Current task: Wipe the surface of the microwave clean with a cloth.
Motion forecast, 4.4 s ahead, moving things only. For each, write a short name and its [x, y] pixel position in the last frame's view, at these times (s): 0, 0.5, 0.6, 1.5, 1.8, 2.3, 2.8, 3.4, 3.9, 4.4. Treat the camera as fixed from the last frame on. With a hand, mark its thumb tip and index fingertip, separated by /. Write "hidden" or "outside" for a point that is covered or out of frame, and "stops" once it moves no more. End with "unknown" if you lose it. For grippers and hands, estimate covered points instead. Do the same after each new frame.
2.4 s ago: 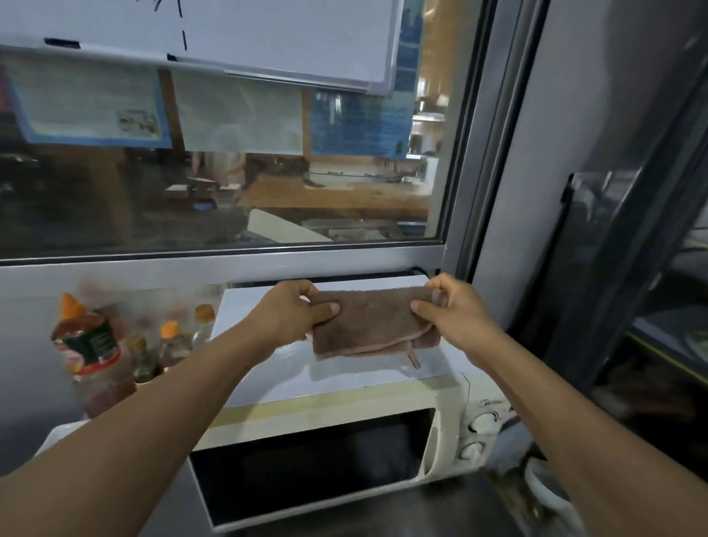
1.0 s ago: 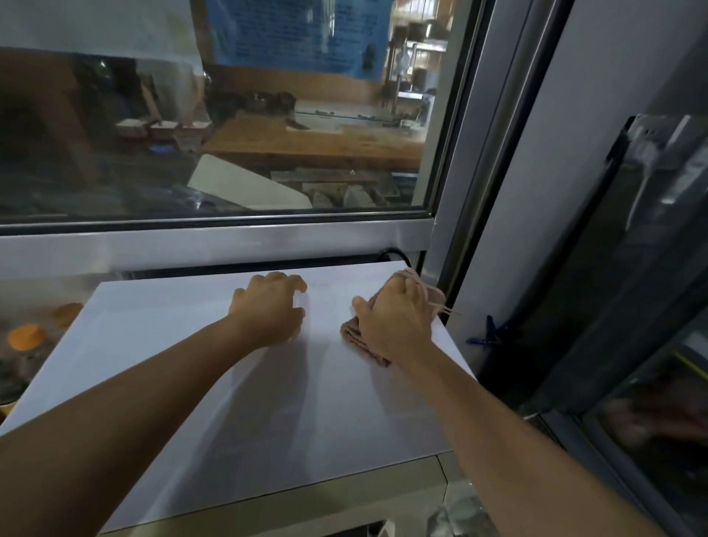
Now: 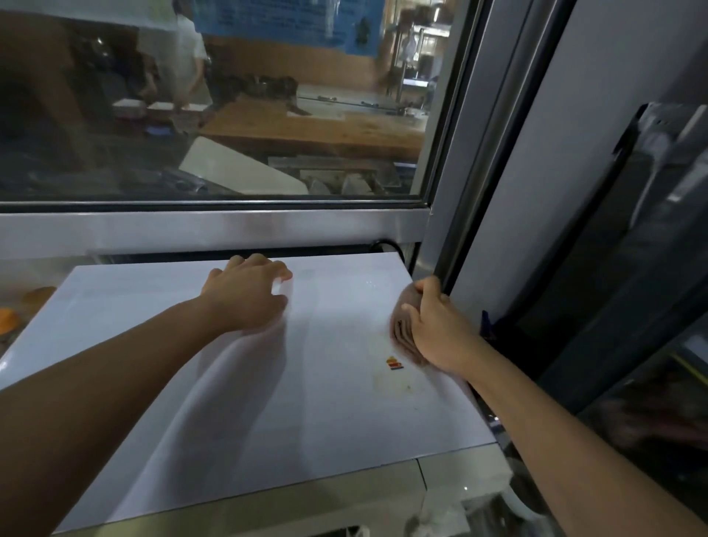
brown cleaning cloth: [409, 323] [380, 278] [377, 279] [277, 287] [144, 299] [193, 296] [94, 312] [162, 306] [126, 365] [174, 320]
green-label sauce bottle with brown cap: [37, 302] [37, 302] [37, 302] [37, 302] [37, 302] [37, 302] [52, 351] [31, 501] stops
left hand: [286, 295]/[291, 268] [245, 295]/[252, 270] [245, 294]/[252, 269] [107, 322]/[121, 293] [47, 344]/[53, 308] [32, 350]/[40, 306] outside outside outside/[5, 348] outside/[10, 367]
right hand: [402, 297]/[409, 291] [371, 259]/[369, 248] [370, 260]/[367, 248] [252, 271]/[253, 263] [107, 283]/[113, 274] [155, 277]/[150, 276] [34, 291]/[39, 300] [106, 307]/[99, 300] [72, 377]/[31, 355] [127, 327]/[111, 307]

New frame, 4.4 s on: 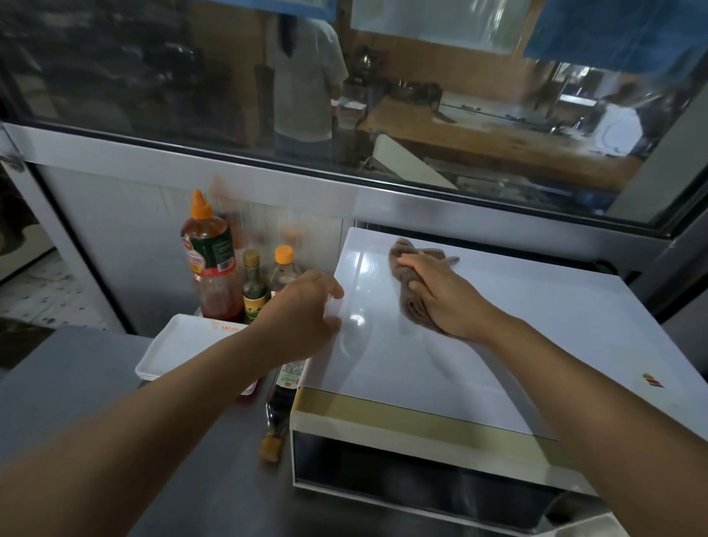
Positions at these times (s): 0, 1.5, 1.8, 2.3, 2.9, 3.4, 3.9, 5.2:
brown cleaning cloth: [414, 286] [468, 318] [466, 332] stops
green-label sauce bottle with brown cap: [284, 394] [284, 394] [284, 394] [284, 394] [286, 373] [290, 372] [300, 359] [296, 312]
left hand: [340, 315]/[344, 288] [302, 327]/[316, 295] [243, 339]/[257, 315] [205, 386]/[229, 354] [253, 430]/[285, 426] [275, 428]/[291, 429] [295, 373]/[316, 358] [296, 299]/[307, 279]
right hand: [414, 282]/[398, 263] [376, 321]/[384, 272] [295, 327]/[308, 278] [223, 398]/[242, 362] [237, 484]/[261, 444] [242, 476]/[265, 446] [231, 431]/[252, 396] [304, 286]/[304, 270]

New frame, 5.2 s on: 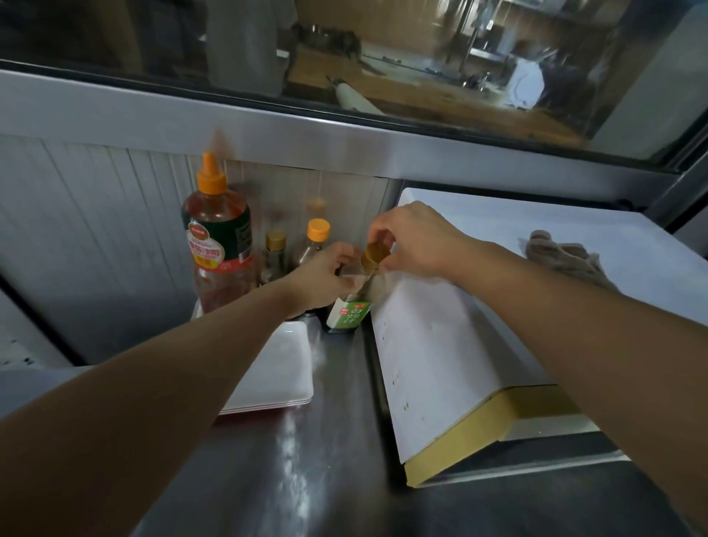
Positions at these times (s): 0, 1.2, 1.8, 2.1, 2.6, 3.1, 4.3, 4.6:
brown cleaning cloth: [569, 261] [569, 261] [569, 261] [569, 261] [578, 294] [505, 237] [555, 269] [610, 244]
green-label sauce bottle with brown cap: [354, 297] [355, 269] [386, 237] stops
left hand: [361, 282]/[360, 256] [297, 279]/[308, 253] [303, 277]/[317, 250] [349, 261]/[361, 230] [450, 290]/[464, 250] [475, 275]/[468, 250] [552, 267]/[554, 239] [577, 267]/[574, 247]
right hand: [378, 265]/[372, 246] [374, 206]/[367, 199] [405, 211]/[384, 179] [525, 208]/[480, 182] [646, 262]/[603, 240] [531, 240]/[510, 231] [607, 272]/[576, 248] [651, 240]/[628, 232]

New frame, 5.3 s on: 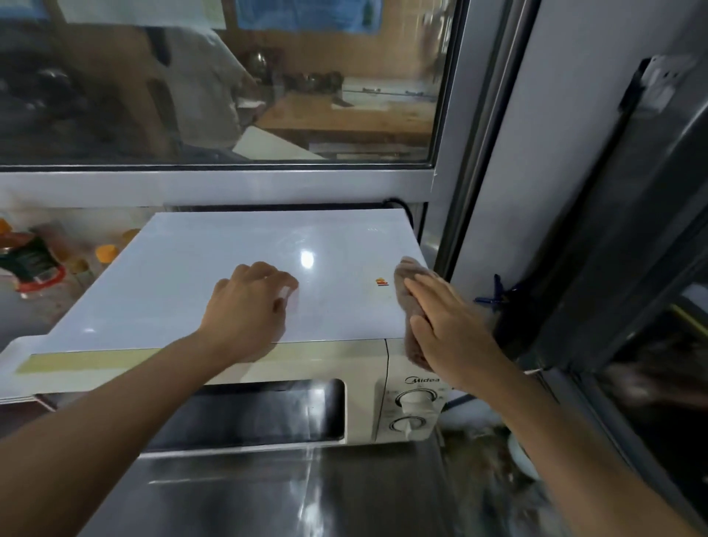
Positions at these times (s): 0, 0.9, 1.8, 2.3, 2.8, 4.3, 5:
brown cleaning cloth: [412, 310] [313, 308] [150, 351] [126, 339] [130, 286] [156, 356] [272, 352]
left hand: [279, 292]/[296, 283] [191, 317]/[215, 294] [92, 329]/[111, 303] [55, 340]/[74, 309] [8, 338]/[30, 305] [40, 379]/[75, 332] [194, 353]/[203, 329]
right hand: [414, 309]/[402, 277] [305, 307]/[289, 277] [126, 357]/[126, 318] [107, 328]/[112, 294] [110, 268]/[118, 253] [151, 385]/[152, 335] [267, 379]/[273, 325]

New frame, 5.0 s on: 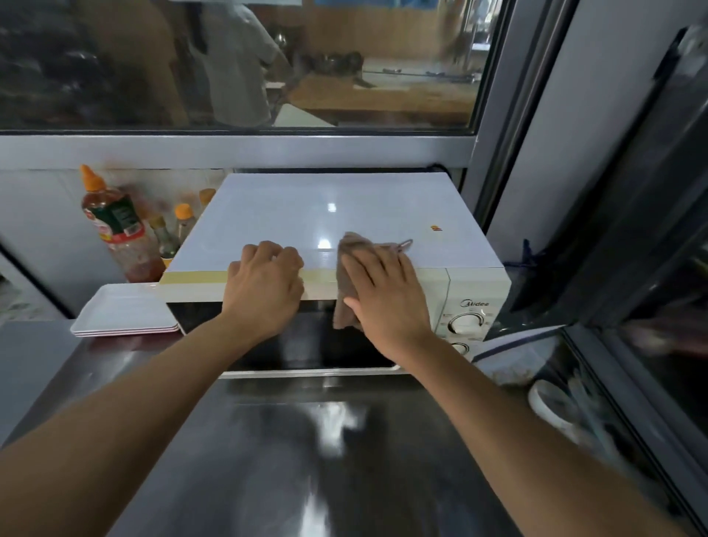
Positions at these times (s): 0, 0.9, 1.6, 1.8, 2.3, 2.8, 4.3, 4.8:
brown cleaning cloth: [352, 279] [466, 281] [479, 300] [472, 299] [424, 292] [417, 324] [427, 344] [484, 322]
left hand: [294, 274]/[296, 259] [375, 282]/[372, 264] stops
right hand: [348, 300]/[352, 257] [462, 289]/[475, 249] [460, 313]/[500, 286] [473, 306]/[490, 286] [414, 296]/[437, 286] [407, 326]/[433, 316] [429, 345]/[447, 328] [500, 320]/[510, 308]

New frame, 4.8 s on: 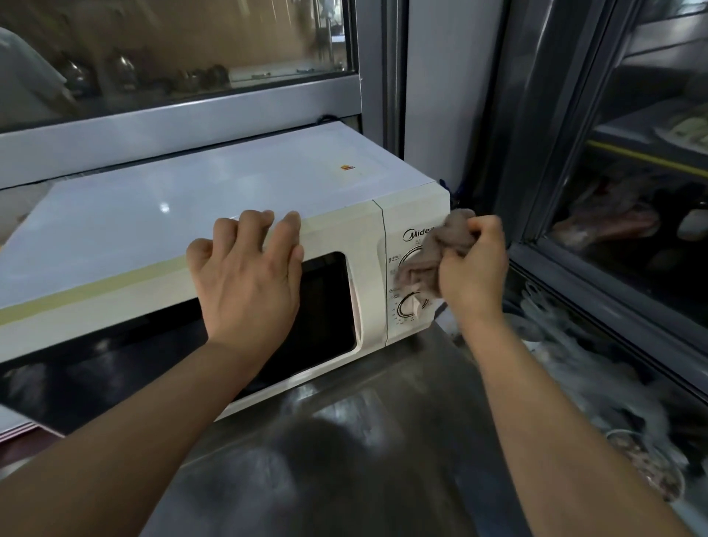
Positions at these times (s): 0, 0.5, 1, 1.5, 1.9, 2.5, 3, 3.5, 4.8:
brown cleaning cloth: [435, 255] [413, 265] [464, 278] [440, 293] [400, 297] [398, 323] [396, 330] [433, 310] [382, 355]
right hand: [451, 247]/[456, 228] [409, 251]/[432, 242] [464, 264]/[476, 247] [446, 282]/[451, 271] [406, 297]/[407, 288] [394, 332]/[396, 314] [397, 333]/[402, 318] [434, 297]/[441, 290] [403, 344]/[407, 342]

